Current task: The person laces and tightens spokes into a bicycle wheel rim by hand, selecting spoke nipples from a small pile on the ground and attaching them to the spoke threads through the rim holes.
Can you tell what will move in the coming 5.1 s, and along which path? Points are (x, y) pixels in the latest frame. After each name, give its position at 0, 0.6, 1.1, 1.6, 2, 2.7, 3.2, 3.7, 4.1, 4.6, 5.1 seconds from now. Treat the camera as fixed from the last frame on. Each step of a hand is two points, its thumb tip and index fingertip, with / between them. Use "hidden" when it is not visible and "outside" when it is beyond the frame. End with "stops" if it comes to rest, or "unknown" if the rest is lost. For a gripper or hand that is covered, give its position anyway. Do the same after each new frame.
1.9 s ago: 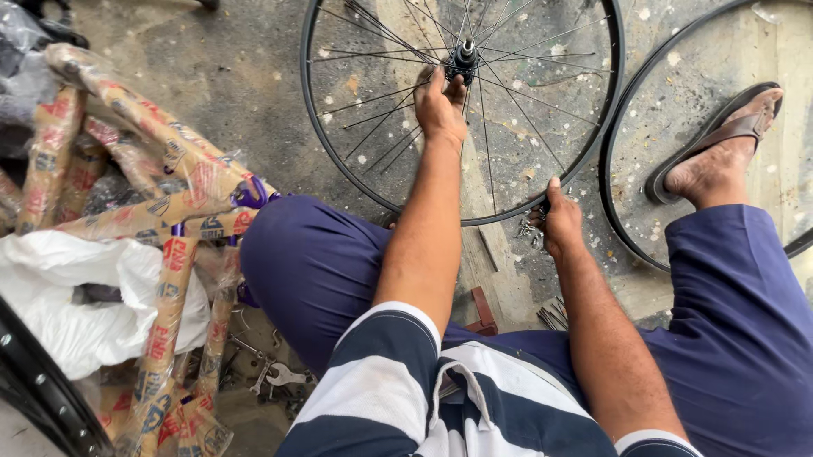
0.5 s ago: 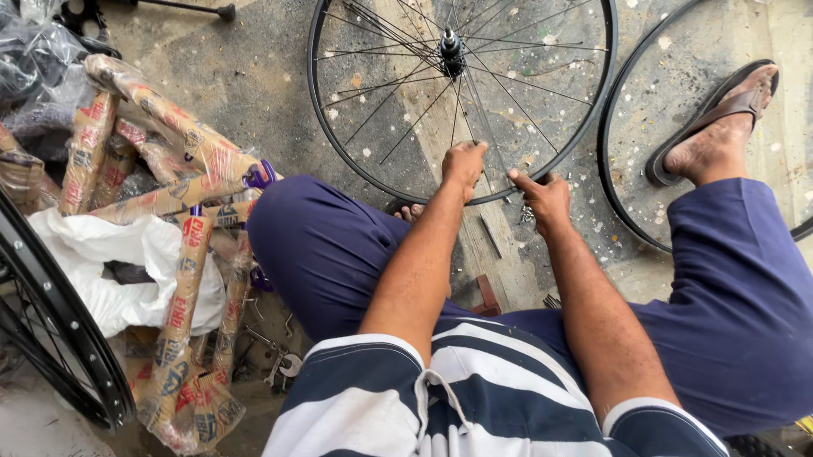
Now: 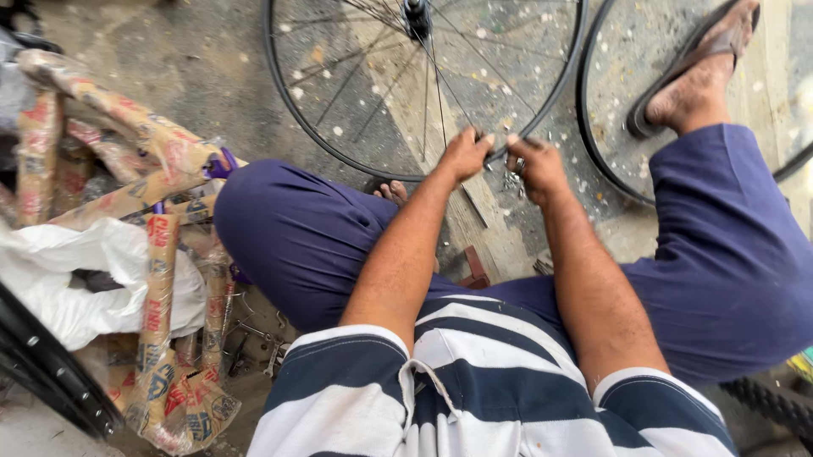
black spoked bicycle wheel: (422, 25) (406, 47) (408, 57) (407, 59) (405, 55) (419, 6) (416, 7) (403, 16) (402, 17) (403, 17) (416, 55)
handful of silver spoke nipples: (518, 164) (539, 137) hidden hidden hidden hidden hidden hidden hidden hidden hidden
left hand: (494, 136)/(485, 140) (515, 102)/(509, 108) (514, 100)/(507, 102) (514, 98)/(508, 100) (511, 96)/(499, 103) (521, 105)/(519, 102) (519, 110)/(517, 110) (512, 109)/(509, 110) (511, 110)/(514, 110) (518, 103)/(515, 100) (496, 119)/(486, 120)
right hand: (511, 138)/(511, 140) (539, 112)/(538, 109) (527, 121)/(530, 116) (518, 114)/(523, 112) (518, 117)/(522, 113) (526, 112)/(529, 109) (531, 123)/(533, 113) (529, 113)/(527, 117) (518, 122)/(520, 118) (511, 123)/(511, 120) (524, 124)/(526, 118)

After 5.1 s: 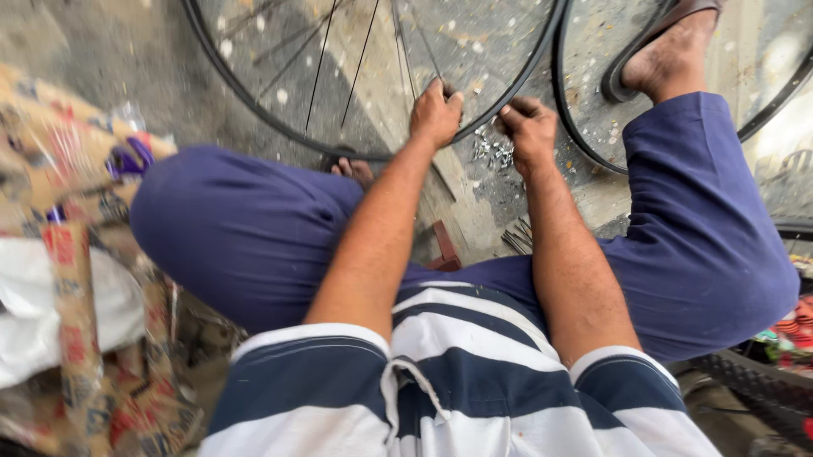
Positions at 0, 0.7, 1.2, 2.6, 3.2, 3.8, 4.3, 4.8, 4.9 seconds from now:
black spoked bicycle wheel: (375, 15) (380, 41) (383, 44) outside outside outside stops
left hand: (468, 94)/(457, 93) (493, 82)/(484, 73) (498, 80)/(488, 71) (513, 76)/(527, 30) (507, 83)/(513, 44) (496, 80)/(511, 46) (491, 85)/(509, 50) stops
right hand: (500, 103)/(501, 96) (500, 99)/(507, 90) (507, 98)/(512, 87) (507, 77)/(516, 71) (503, 84)/(511, 80) (514, 78)/(512, 79) stops

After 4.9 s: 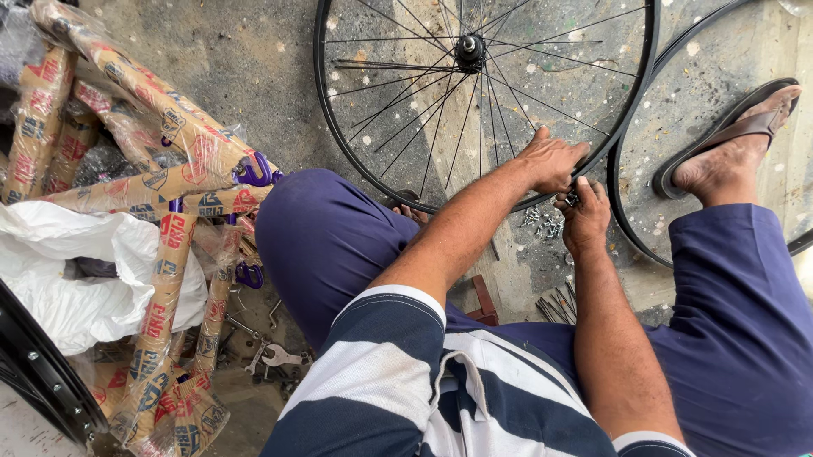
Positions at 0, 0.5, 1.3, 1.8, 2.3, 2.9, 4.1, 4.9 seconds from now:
black spoked bicycle wheel: (480, 56) (482, 62) (485, 70) (477, 56) (472, 63) (472, 86) (481, 65) (474, 83)
handful of silver spoke nipples: (572, 199) (575, 204) (563, 215) (523, 217) (556, 209) hidden (570, 202) (581, 208)
left hand: (557, 178)/(580, 155) (531, 82)/(535, 67) (486, 110)/(481, 110) (436, 44)/(440, 45) (457, 72)/(434, 71) (535, 175)/(531, 172) (502, 104)/(488, 37) (500, 210)/(482, 184)
right hand: (583, 178)/(576, 179) (590, 176)/(581, 181) (576, 185)/(564, 195) (534, 189)/(522, 196) (569, 171)/(559, 188) (527, 208)/(545, 208) (623, 170)/(567, 180) (587, 191)/(581, 180)

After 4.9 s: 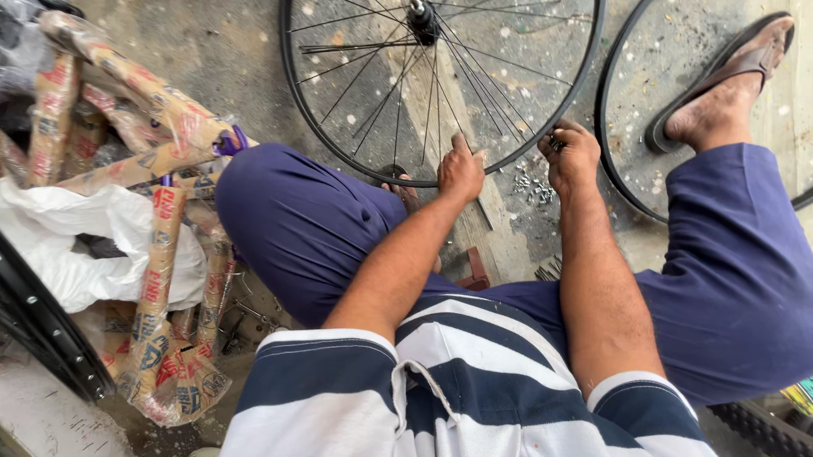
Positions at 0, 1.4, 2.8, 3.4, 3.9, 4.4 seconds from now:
black spoked bicycle wheel: (434, 28) (420, 66) (416, 37) (420, 17) (419, 22) (413, 26)
left hand: (477, 159)/(457, 135) (530, 107)/(525, 119) (529, 124)/(527, 116) (521, 123)/(513, 126) (520, 118)/(519, 127) (529, 108)/(525, 112)
right hand: (558, 126)/(552, 115) (540, 126)/(544, 119) (534, 120)/(539, 114) (530, 129)/(536, 120) (545, 128)/(547, 123) (519, 138)/(516, 130)

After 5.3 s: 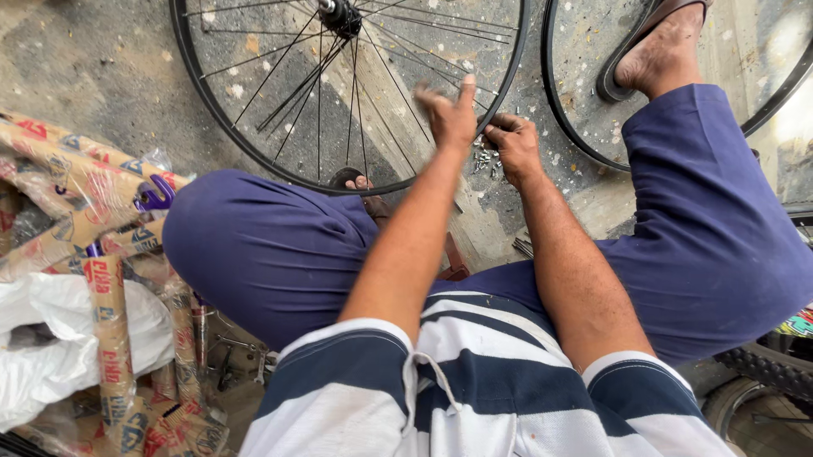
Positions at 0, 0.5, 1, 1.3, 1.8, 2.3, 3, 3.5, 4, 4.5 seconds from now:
black spoked bicycle wheel: (348, 25) (356, 58) (348, 64) (351, 66) (351, 64) (342, 19) (355, 11) (343, 22) (342, 15) (340, 29)
left hand: (469, 78)/(429, 77) (470, 123)/(463, 114) (473, 108)/(464, 100) (474, 107)/(465, 99) (473, 105)/(466, 99) (486, 111)/(483, 94) (483, 116)/(487, 84) (472, 112)/(478, 91) (468, 116)/(477, 93) (467, 117)/(478, 93)
right hand: (482, 124)/(477, 116) (502, 129)/(503, 126) (483, 123)/(487, 115) (485, 118)/(490, 111) (483, 121)/(488, 114) (489, 112)/(495, 103) (485, 122)/(490, 114) (477, 128)/(483, 117) (499, 152)/(497, 143) (512, 134)/(521, 114)

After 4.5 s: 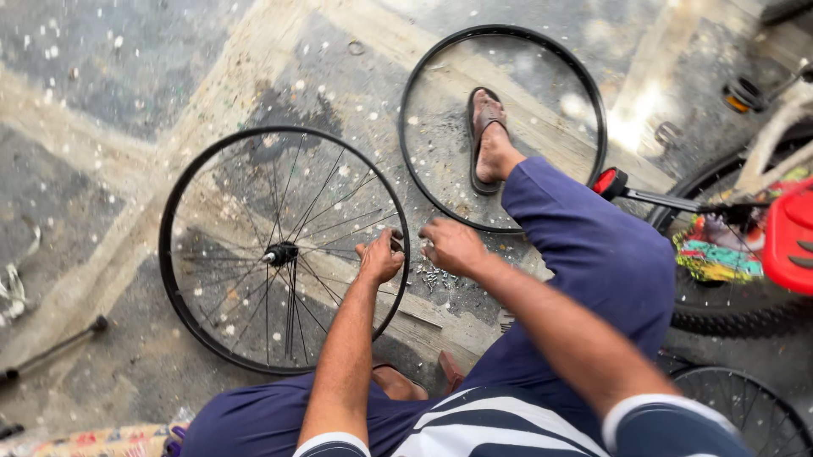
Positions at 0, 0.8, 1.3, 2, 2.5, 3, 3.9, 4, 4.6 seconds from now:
black spoked bicycle wheel: (283, 251) (319, 252) (287, 256) (307, 193) (310, 130) (291, 133) (275, 207) (267, 199) (270, 203)
left hand: (400, 255)/(398, 236) (438, 245)/(412, 237) (288, 242)/(250, 216) (350, 290)/(301, 244) (299, 204)/(308, 181) (304, 218)/(301, 189) (261, 192)/(271, 186) (249, 185)/(260, 180) (298, 215)/(269, 222)
right hand: (423, 252)/(422, 236) (482, 240)/(477, 208) (480, 268)/(478, 235) (337, 263)/(327, 223) (337, 226)/(315, 207) (337, 226)/(327, 209) (349, 216)/(348, 207) (337, 225)/(338, 215) (306, 230)/(321, 233)

